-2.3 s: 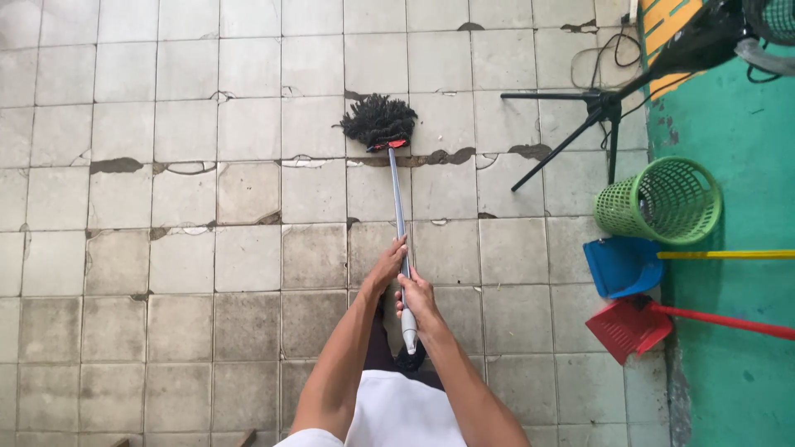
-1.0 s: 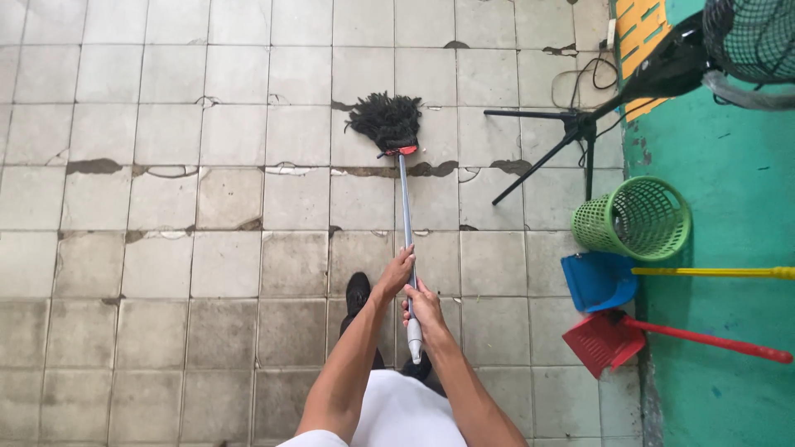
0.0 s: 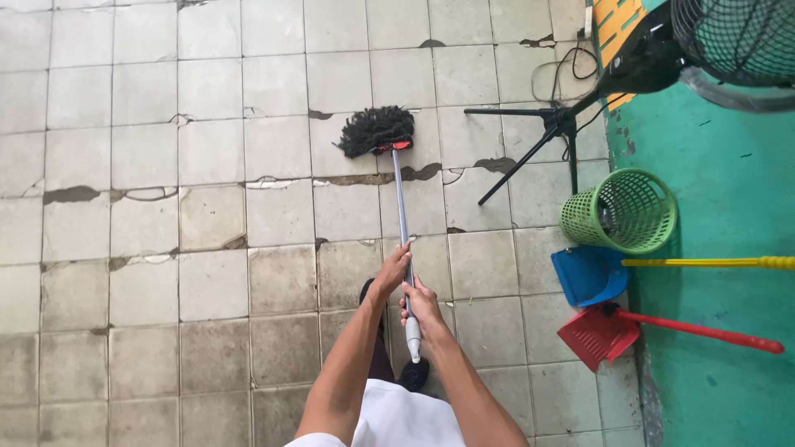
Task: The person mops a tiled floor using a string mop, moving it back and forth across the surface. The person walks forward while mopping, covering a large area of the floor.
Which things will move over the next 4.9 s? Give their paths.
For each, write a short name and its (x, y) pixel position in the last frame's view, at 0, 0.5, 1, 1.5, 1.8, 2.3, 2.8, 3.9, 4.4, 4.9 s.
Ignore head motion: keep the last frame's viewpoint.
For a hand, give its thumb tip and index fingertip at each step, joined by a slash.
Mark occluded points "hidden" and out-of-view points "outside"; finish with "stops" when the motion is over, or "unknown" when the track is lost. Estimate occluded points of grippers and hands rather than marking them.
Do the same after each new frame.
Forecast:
black string mop with gray handle: (400, 195) (388, 149) (412, 192) (439, 234) (436, 222) (420, 153) (418, 141) (444, 211) (436, 160) (411, 92)
left hand: (411, 251)/(412, 237) (395, 213)/(396, 201) (421, 247)/(423, 234) (450, 287)/(449, 273) (450, 271)/(449, 258) (424, 214)/(426, 203) (424, 206)/(425, 195) (458, 259)/(457, 248) (441, 217)/(441, 208) (415, 155)/(420, 147)
right hand: (404, 285)/(413, 277) (384, 237)/(396, 231) (413, 281)/(423, 272) (447, 324)/(454, 312) (443, 311)/(451, 300) (412, 242)/(423, 234) (413, 229)/(423, 224) (455, 295)/(462, 284) (433, 245)/(441, 237) (402, 168)/(414, 167)

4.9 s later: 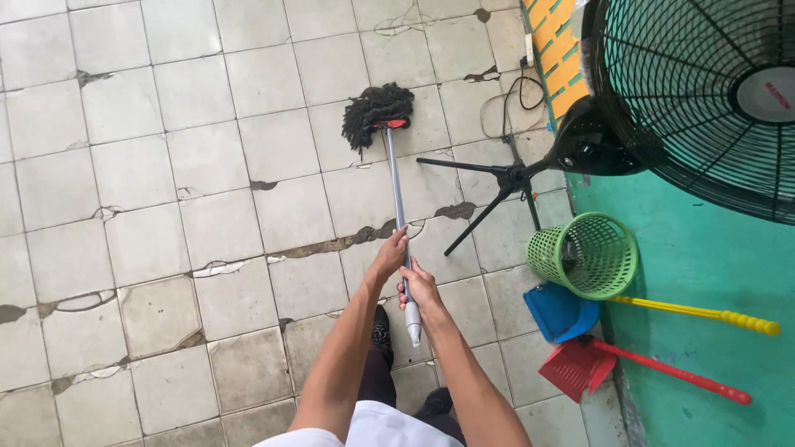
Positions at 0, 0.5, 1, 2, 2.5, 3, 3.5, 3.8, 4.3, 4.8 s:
black string mop with gray handle: (395, 178) (397, 198) (393, 265) (314, 341) (270, 339) (231, 288) (181, 249) (164, 242) (161, 267) (197, 354)
left hand: (407, 236)/(410, 224) (419, 257)/(426, 258) (428, 306)/(433, 306) (357, 369)/(365, 365) (320, 364)/(331, 363) (277, 321)/(289, 310) (227, 292)/(239, 280) (209, 292)/(222, 282) (197, 321)/(212, 308) (226, 408)/(241, 394)
right hand: (400, 267)/(409, 256) (413, 291)/(420, 278) (436, 347)/(437, 329) (358, 430)/(364, 399) (311, 428)/(321, 398) (269, 372)/(281, 350) (215, 327)/(231, 312) (182, 327)/(202, 311) (177, 361)/(198, 341) outside/(236, 422)

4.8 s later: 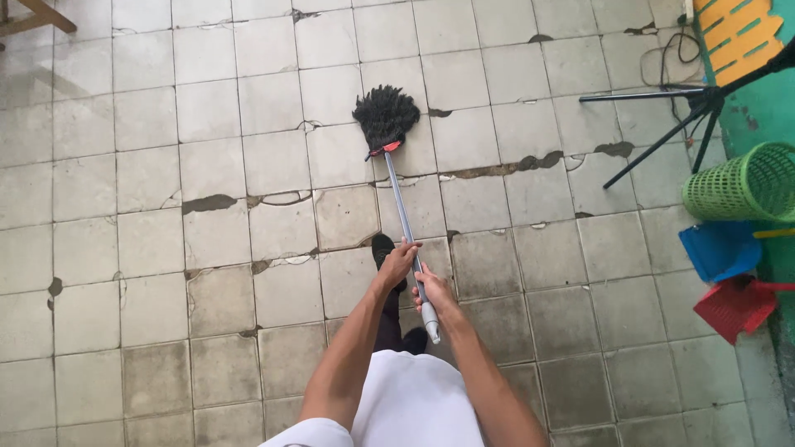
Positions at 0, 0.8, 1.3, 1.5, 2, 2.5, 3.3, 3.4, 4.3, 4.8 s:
black string mop with gray handle: (399, 196) (396, 203) (366, 130) (360, 108) (361, 119) (369, 198) (353, 234) (345, 232) (326, 249) (350, 294)
left hand: (416, 248)/(423, 243) (415, 251)/(425, 246) (382, 186)/(392, 185) (375, 164)/(385, 163) (377, 174)/(386, 177) (389, 247)/(397, 247) (375, 282)/(385, 280) (366, 280)/(377, 278) (346, 303)/(356, 300) (375, 344)/(384, 340)
right hand: (416, 274)/(422, 263) (416, 277)/(423, 266) (377, 205)/(386, 201) (371, 181)/(379, 177) (373, 196)/(381, 190) (386, 274)/(393, 264) (370, 312)/(379, 299) (361, 312)/(371, 298) (338, 334)/(350, 319) (371, 379)/(381, 359)

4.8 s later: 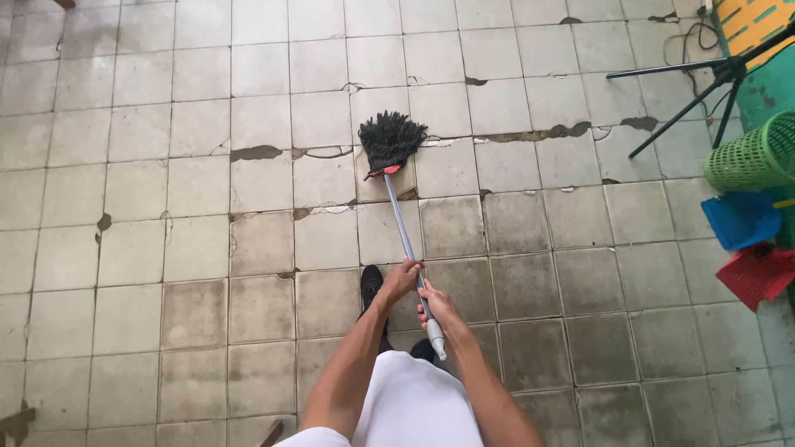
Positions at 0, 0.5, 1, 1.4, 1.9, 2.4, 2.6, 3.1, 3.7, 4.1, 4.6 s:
black string mop with gray handle: (399, 216) (410, 254) (401, 238) (367, 177) (367, 157) (377, 226) (381, 246) (382, 228) (364, 160) (352, 157) (338, 202)
left hand: (420, 265)/(427, 264) (434, 300)/(438, 298) (422, 286)/(431, 283) (390, 232)/(400, 230) (383, 213)/(392, 213) (397, 275)/(403, 275) (401, 294)/(407, 297) (404, 277)/(403, 268) (386, 226)/(386, 214) (367, 217)/(367, 200) (351, 263)/(354, 259)
right hand: (419, 290)/(425, 279) (436, 328)/(437, 315) (424, 313)/(429, 300) (386, 252)/(392, 246) (379, 232)/(386, 226) (397, 298)/(402, 288) (405, 318)/(408, 307) (401, 299)/(404, 293) (365, 233)/(376, 232) (345, 233)/(359, 233) (312, 276)/(330, 274)

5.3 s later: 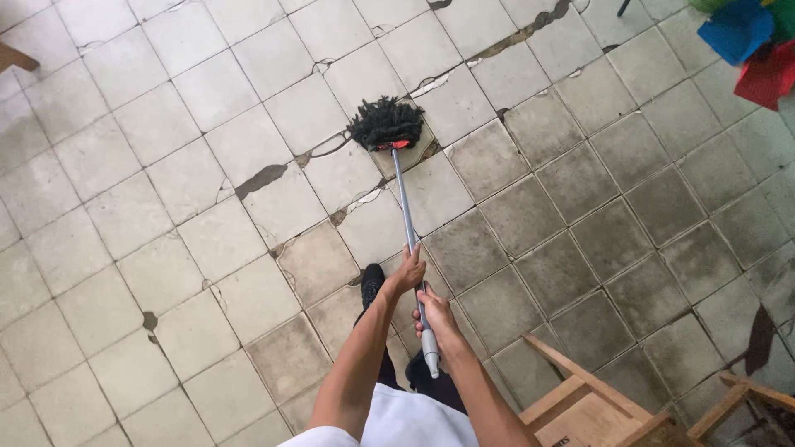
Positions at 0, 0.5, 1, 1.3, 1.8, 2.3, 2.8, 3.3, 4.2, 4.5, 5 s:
black string mop with gray handle: (404, 197) (382, 144) (381, 203) (389, 256) (386, 241) (372, 147) (365, 134) (358, 181) (331, 298) (328, 287) (313, 241)
left hand: (426, 266)/(423, 266) (398, 220)/(394, 223) (404, 274)/(404, 251) (412, 313)/(413, 300) (412, 302)/(416, 290) (383, 229)/(379, 230) (374, 210)/(377, 190) (368, 246)/(370, 225) (364, 339)/(363, 315) (362, 334)/(361, 311) (342, 295)/(343, 272)
right hand: (419, 292)/(425, 283) (381, 235)/(391, 230) (384, 299)/(394, 288) (394, 352)/(404, 338) (392, 340)/(402, 329) (362, 245)/(374, 239) (351, 231)/(365, 226) (338, 271)/(352, 263) (328, 407)/(343, 388) (326, 394)/(341, 376) (306, 344)/(322, 328)

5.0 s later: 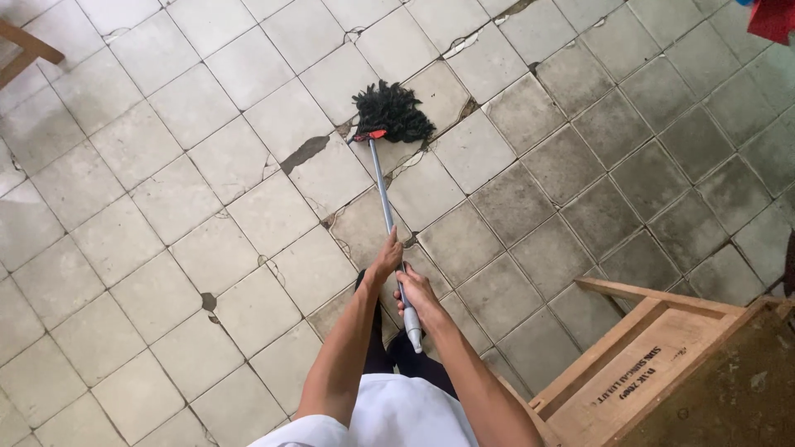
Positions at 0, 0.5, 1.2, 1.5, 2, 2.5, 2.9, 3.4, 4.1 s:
black string mop with gray handle: (381, 185) (401, 206) (400, 185) (388, 170) (422, 156) (443, 196) (447, 199) (411, 171) (405, 170)
left hand: (407, 242)/(402, 222) (426, 264)/(418, 241) (436, 240)/(427, 220) (431, 222)/(425, 206) (451, 201)/(437, 186) (469, 218)/(452, 206) (480, 226)/(462, 210) (445, 212)/(428, 199) (450, 211)/(433, 193)
right hand: (397, 273)/(404, 263) (421, 295)/(428, 283) (430, 272)/(435, 266) (432, 244)/(437, 237) (469, 227)/(468, 221) (502, 242)/(494, 233) (499, 258)/(491, 249) (470, 242)/(465, 234) (464, 235)/(458, 224)

